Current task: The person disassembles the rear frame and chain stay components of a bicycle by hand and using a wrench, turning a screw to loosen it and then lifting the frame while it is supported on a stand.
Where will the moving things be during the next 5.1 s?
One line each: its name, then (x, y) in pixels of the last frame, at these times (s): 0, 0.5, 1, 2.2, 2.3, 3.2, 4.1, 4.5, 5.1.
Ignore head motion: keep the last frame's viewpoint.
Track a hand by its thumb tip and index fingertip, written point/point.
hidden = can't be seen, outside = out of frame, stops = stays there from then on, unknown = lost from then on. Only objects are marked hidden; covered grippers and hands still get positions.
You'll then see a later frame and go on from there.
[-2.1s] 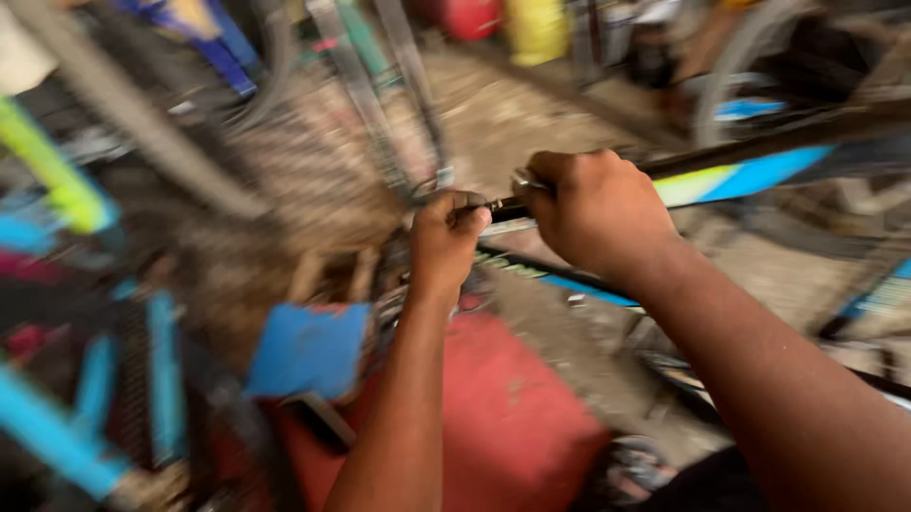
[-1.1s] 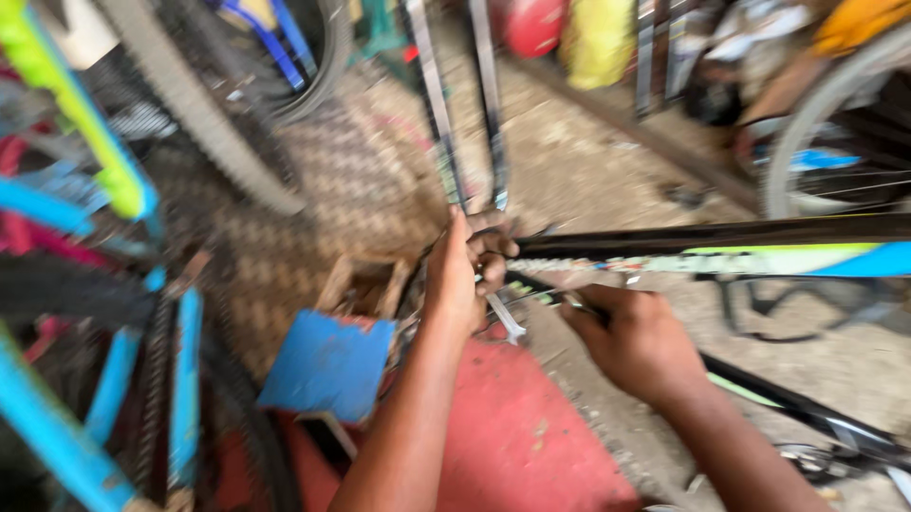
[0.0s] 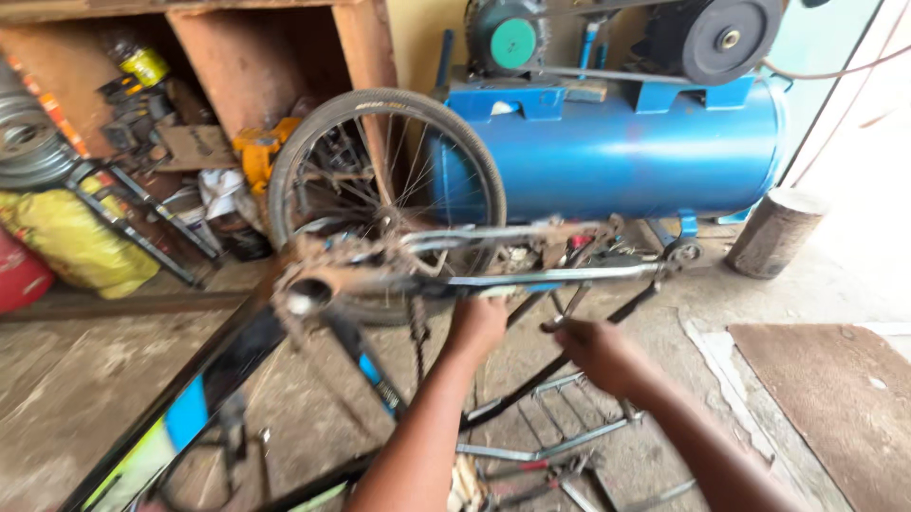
small silver open-end spanner: (552, 327) (552, 269) (547, 254) (554, 256) (548, 255) (542, 260) (557, 257) (543, 263) (540, 261)
left hand: (503, 289)/(508, 271) (522, 253)/(521, 238) (521, 248)/(526, 240) (540, 245)/(537, 235) (537, 243)/(533, 237) (534, 245)/(530, 239) (546, 245)/(543, 245) (532, 215)/(535, 248) (531, 214)/(536, 238)
right hand: (554, 338)/(546, 333) (547, 287)/(558, 271) (541, 260)/(545, 253) (560, 256)/(550, 259) (550, 256)/(540, 267) (546, 265)/(532, 264) (560, 264)/(561, 257) (546, 259)/(531, 255) (545, 263)/(533, 262)

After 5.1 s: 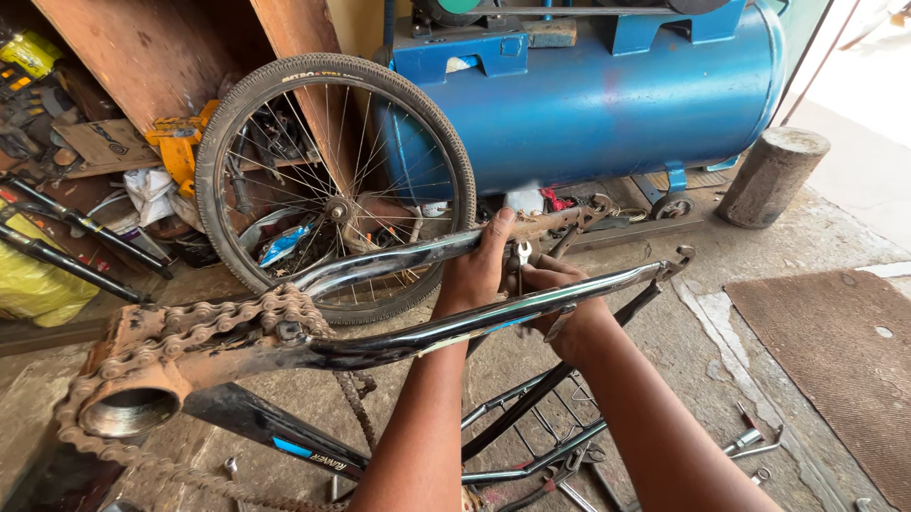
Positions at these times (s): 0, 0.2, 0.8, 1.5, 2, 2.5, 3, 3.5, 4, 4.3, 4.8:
left hand: (505, 211)/(515, 237) (511, 214)/(516, 253) (509, 216)/(517, 238) (507, 217)/(514, 252) (504, 214)/(509, 254) (508, 213)/(519, 243) (507, 215)/(518, 247) (506, 216)/(515, 248) (511, 216)/(522, 249) (513, 218)/(525, 235) (514, 217)/(525, 243)
right hand: (528, 265)/(513, 265) (531, 259)/(514, 252) (532, 263)/(518, 256) (531, 263)/(517, 260) (531, 261)/(522, 254) (528, 258)/(516, 253) (529, 258)/(514, 250) (532, 254)/(527, 240) (524, 256)/(506, 254) (539, 259)/(534, 258) (541, 258)/(530, 271)

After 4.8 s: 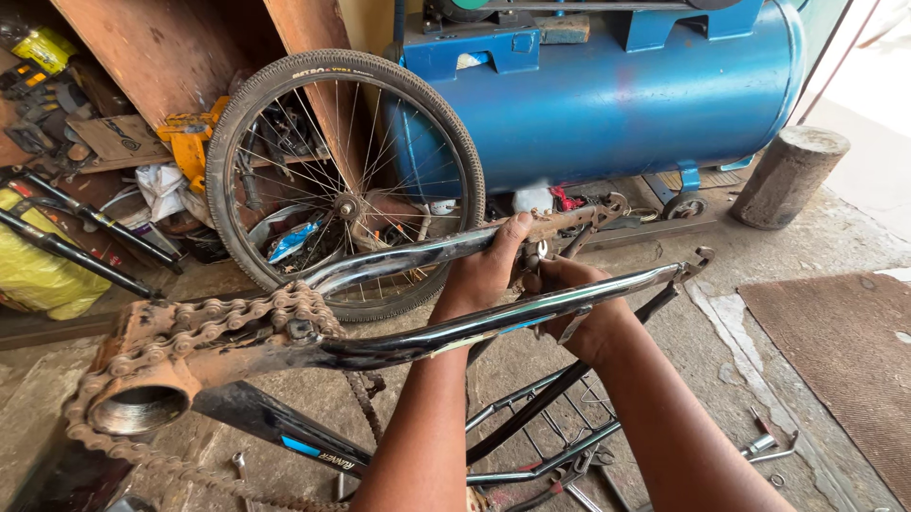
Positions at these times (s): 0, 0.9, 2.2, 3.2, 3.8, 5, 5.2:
small silver open-end spanner: (541, 255) (540, 251) (534, 252) (533, 250) (522, 271) (538, 256) (531, 262)
left hand: (522, 216)/(532, 243) (521, 213)/(524, 251) (514, 216)/(523, 245) (512, 216)/(515, 250) (510, 212)/(513, 251) (511, 217)/(512, 255) (512, 216)/(520, 252)
right hand: (547, 259)/(535, 272) (545, 254)/(543, 250) (538, 258)/(531, 258) (542, 252)/(541, 244) (531, 260)/(520, 259) (542, 260)/(534, 253) (533, 263)/(519, 261)

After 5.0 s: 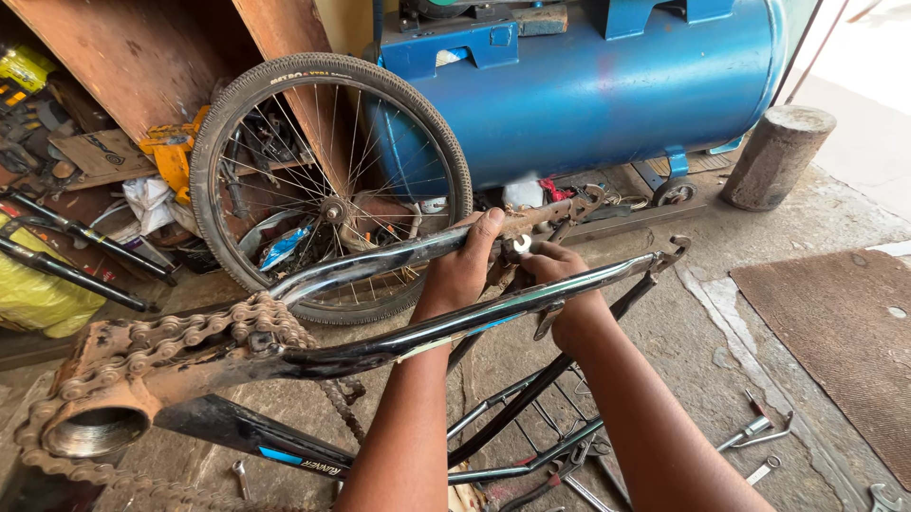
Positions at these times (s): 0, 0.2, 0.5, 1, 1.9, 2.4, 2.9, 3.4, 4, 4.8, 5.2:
small silver open-end spanner: (524, 250) (516, 256) (518, 256) (522, 255) (514, 260) (513, 251) (506, 260) (506, 264) hidden hidden (513, 252)
left hand: (492, 212)/(495, 250) (492, 211)/(503, 246) (492, 210)/(496, 246) (492, 213)/(494, 252) (490, 234)/(498, 254) (482, 245)/(480, 234) (483, 243)/(489, 244) (495, 212)/(496, 248) (496, 213)/(505, 244) stops
right hand: (527, 254)/(520, 248) (518, 257)/(504, 256) (532, 249)/(535, 233) (526, 257)/(511, 255) (516, 266)/(505, 263) (515, 254)/(500, 254) (515, 257)/(500, 253) (515, 250)/(498, 255) (537, 246)/(538, 237) (524, 253)/(518, 250) (516, 252)/(500, 255)

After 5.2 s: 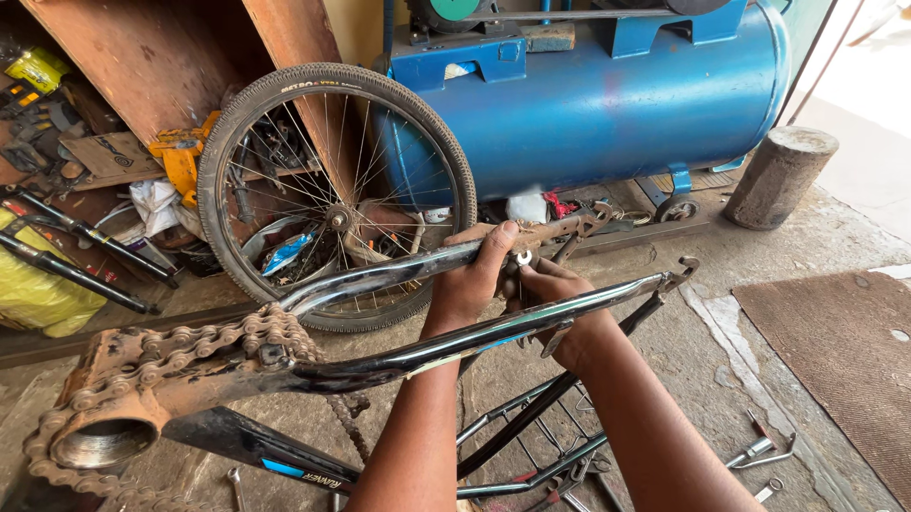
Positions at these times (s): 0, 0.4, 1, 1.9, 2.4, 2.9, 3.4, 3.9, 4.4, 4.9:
small silver open-end spanner: (521, 265) (531, 265) (530, 264) (529, 263) (526, 272) (528, 270) (525, 270) (522, 269) (525, 269) (560, 258)
left hand: (506, 223)/(514, 260) (507, 222)/(512, 261) (509, 225)/(507, 265) (507, 226)/(508, 265) (508, 228)/(513, 261) (510, 227)/(511, 264) (508, 226)/(512, 263) (505, 226)/(509, 264) (509, 225)/(507, 265) (516, 242)/(521, 248)
right hand: (523, 265)/(507, 268) (535, 266)/(522, 268) (540, 266)/(538, 263) (534, 266)/(533, 262) (528, 265)/(513, 265) (531, 272)/(519, 269) (544, 264)/(533, 266) (528, 264)/(517, 270) (529, 275)/(515, 282) (528, 257)/(535, 263)

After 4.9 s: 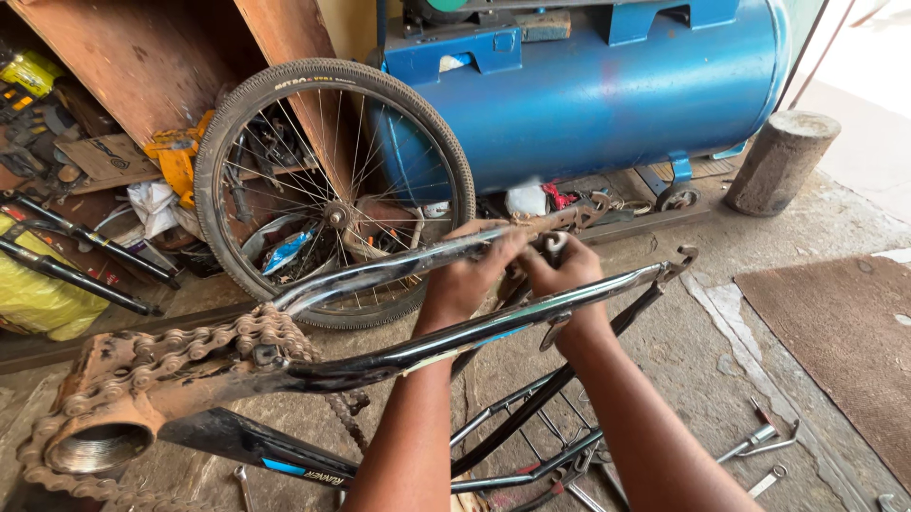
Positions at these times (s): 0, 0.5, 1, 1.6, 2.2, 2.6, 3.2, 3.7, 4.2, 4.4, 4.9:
left hand: (509, 233)/(514, 239) (499, 244)/(501, 246) (500, 225)/(505, 229) (501, 222)/(508, 233) (500, 217)/(508, 229) (506, 214)/(512, 229) (507, 216)/(514, 229) (505, 217)/(508, 228) (505, 209)/(507, 232) (497, 233)/(505, 238) (508, 269)/(509, 272)

